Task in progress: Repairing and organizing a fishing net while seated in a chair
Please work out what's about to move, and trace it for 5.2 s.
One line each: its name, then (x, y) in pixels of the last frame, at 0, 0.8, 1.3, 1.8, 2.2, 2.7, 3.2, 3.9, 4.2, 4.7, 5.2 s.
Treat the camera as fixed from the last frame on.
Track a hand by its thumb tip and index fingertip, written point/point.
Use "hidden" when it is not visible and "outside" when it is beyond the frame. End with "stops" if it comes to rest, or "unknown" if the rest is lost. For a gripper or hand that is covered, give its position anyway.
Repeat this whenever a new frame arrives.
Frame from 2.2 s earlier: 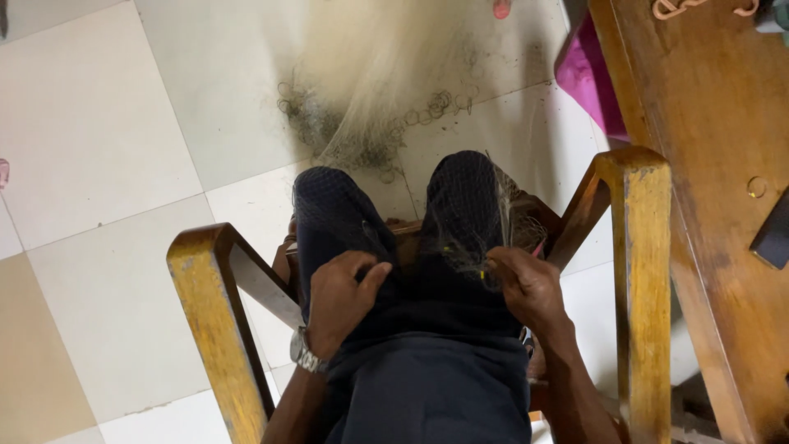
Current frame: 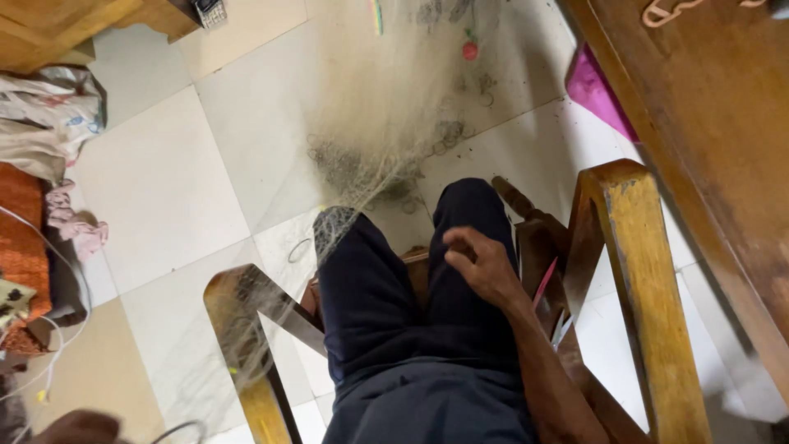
translucent fishing net with metal rings: hidden (388, 147) (330, 172) (355, 161) (380, 154) (377, 161) (380, 163) (364, 150) (366, 156) (369, 155) (361, 159)
right hand: (446, 253)/(444, 234) (754, 195)/(770, 213) (499, 299)/(509, 312) (511, 312)/(499, 301) (553, 322)/(548, 319) (564, 317)/(571, 316) (571, 313)/(555, 313) (580, 316)/(572, 326) (583, 317)/(579, 324) (565, 297)/(566, 297) (517, 259)/(520, 255)

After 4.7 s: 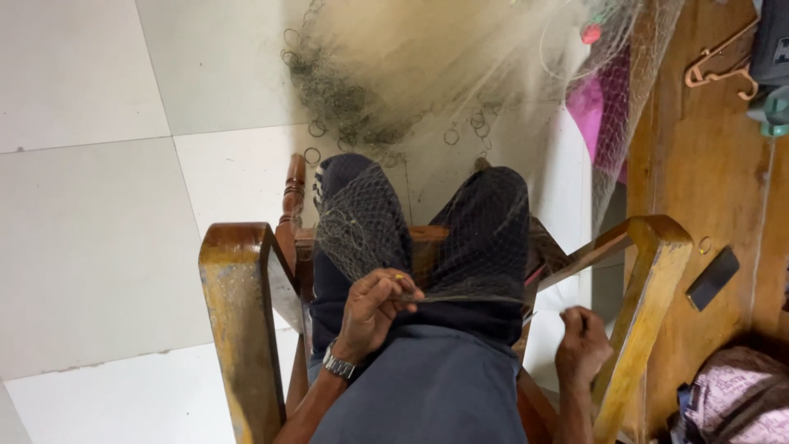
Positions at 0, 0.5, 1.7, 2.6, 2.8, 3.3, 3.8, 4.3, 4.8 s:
left hand: (390, 281)/(405, 288) (384, 265)/(399, 275) (383, 281)/(401, 288) (401, 285)/(399, 284) (398, 286)/(396, 290) (388, 287)/(386, 293) (388, 293)/(385, 302) (389, 290)/(388, 310) (394, 285)/(399, 293)
right hand: (573, 312)/(570, 310) (534, 264)/(536, 261) (431, 295)/(426, 293) (423, 291)/(413, 282) (422, 277)/(404, 270) (417, 279)/(414, 277) (401, 277)/(395, 281) (419, 276)/(412, 278) (481, 311)/(483, 310)

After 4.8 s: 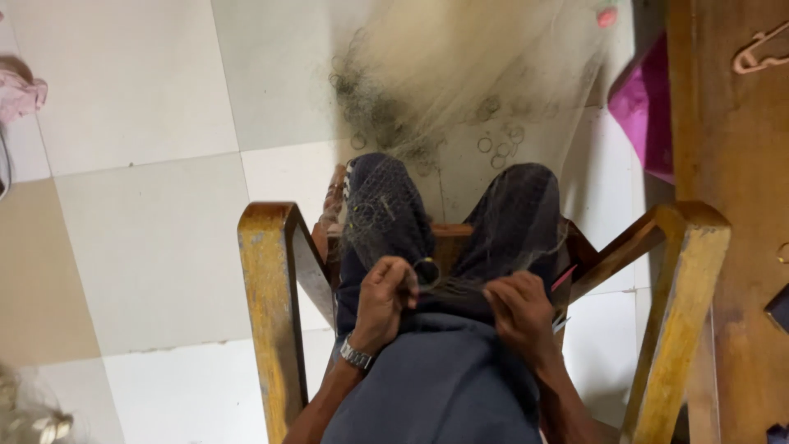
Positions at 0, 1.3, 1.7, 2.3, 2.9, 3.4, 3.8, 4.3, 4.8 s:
translucent fishing net with metal rings: (444, 111) (517, 79) (480, 91) (469, 100) (466, 128) (454, 132) (435, 138) (434, 144) (441, 147)
left hand: (405, 264)/(409, 271) outside (197, 147)/(196, 150) (256, 164)/(255, 162) (489, 261)/(469, 279) (476, 266)/(487, 262) (455, 264)/(463, 268) (448, 258)/(453, 264) (447, 259)/(454, 264)
right hand: (487, 291)/(488, 289) (744, 221)/(732, 202) (576, 299)/(573, 290) (573, 307)/(562, 305) (603, 361)/(592, 334) (602, 344)/(590, 331) (568, 316)/(562, 311) (540, 295)/(537, 285) (540, 293)/(543, 281)

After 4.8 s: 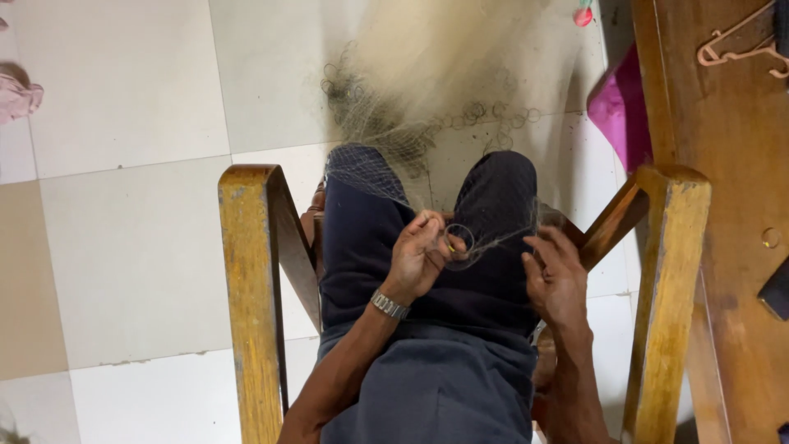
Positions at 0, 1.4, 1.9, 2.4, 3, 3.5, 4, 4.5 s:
translucent fishing net with metal rings: (425, 105) (444, 98) (446, 98) (459, 93) (482, 97) (482, 101) (472, 104) (465, 107)
left hand: (434, 220)/(441, 226) (446, 238)/(433, 232) (450, 241)/(435, 237) (442, 237)/(427, 234) (397, 242)/(386, 239) (380, 215)/(372, 207) (468, 253)/(474, 236) (493, 257)/(499, 253)
right hand: (528, 249)/(531, 235) (464, 270)/(464, 268) (466, 262)/(465, 258) (484, 260)/(482, 255) (527, 220)/(532, 198) (537, 231)/(536, 230) (516, 275)/(519, 273) (532, 268)/(533, 261)

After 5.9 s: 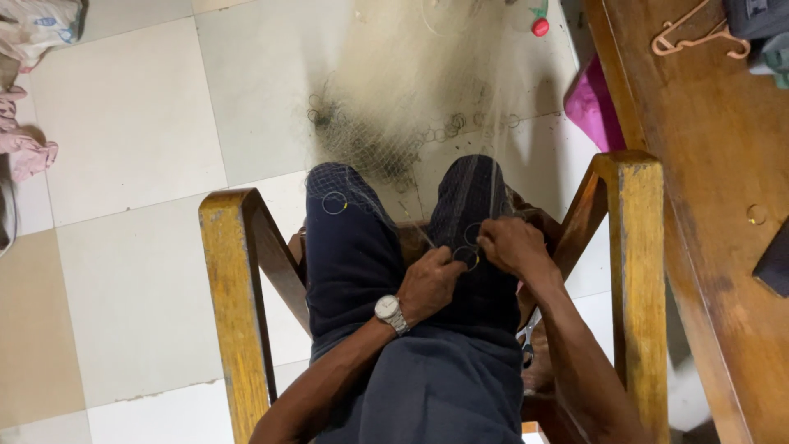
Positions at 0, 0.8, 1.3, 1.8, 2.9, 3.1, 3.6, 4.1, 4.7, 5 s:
translucent fishing net with metal rings: (409, 117) (405, 105) (406, 109) (409, 109) (415, 105) (416, 101) (418, 103) stops
left hand: (459, 267)/(463, 273) (471, 272)/(471, 270) (468, 241)/(467, 230) (454, 227)/(460, 223) (455, 197)/(461, 194) (462, 197)/(468, 193) (467, 199)/(473, 197) (473, 215)/(475, 209) (500, 228)/(501, 219) (498, 228)/(496, 230)
right hand: (476, 237)/(482, 238) (488, 240)/(487, 234) (477, 249)/(483, 233) (486, 222)/(482, 218) (489, 210)/(484, 207) (488, 211)/(486, 209) (481, 216)/(479, 214) (498, 218)/(493, 213) (512, 213)/(507, 234) (513, 210)/(506, 216)

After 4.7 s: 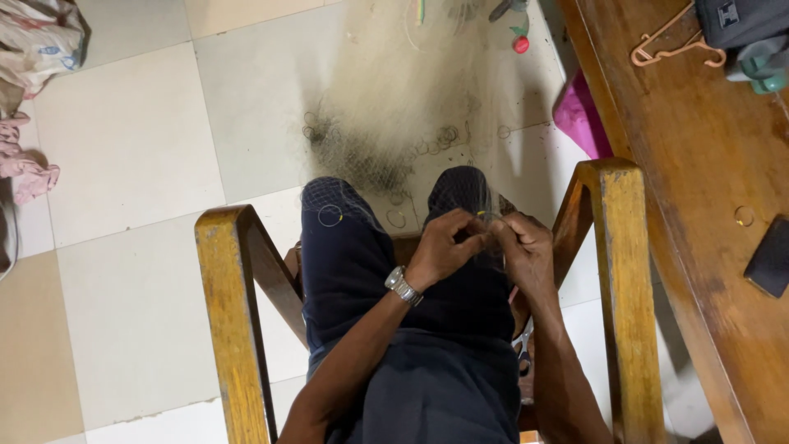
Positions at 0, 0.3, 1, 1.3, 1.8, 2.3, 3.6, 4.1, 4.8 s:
translucent fishing net with metal rings: (398, 121) (398, 119) (399, 121) (398, 121) (403, 118) (401, 119) (444, 115) (474, 92) (408, 96)
small metal ring: hidden hidden (513, 238) (513, 235) (516, 231) (521, 244) (715, 270) (764, 215) (764, 215)
left hand: (486, 234)/(487, 225) (483, 234)/(482, 236) (498, 236)/(504, 232) (496, 230)/(502, 234) (497, 226)/(497, 231) (498, 228)/(493, 237) (454, 226)/(458, 229) (478, 218)/(479, 219) (422, 186)/(425, 183)
right hand: (497, 219)/(493, 239) (496, 216)/(490, 222) (520, 236)/(514, 243) (516, 234)/(513, 245) (524, 231)/(519, 236) (524, 238)/(518, 246) (741, 254)/(719, 262) (694, 254)/(683, 248) (520, 187)/(513, 189)

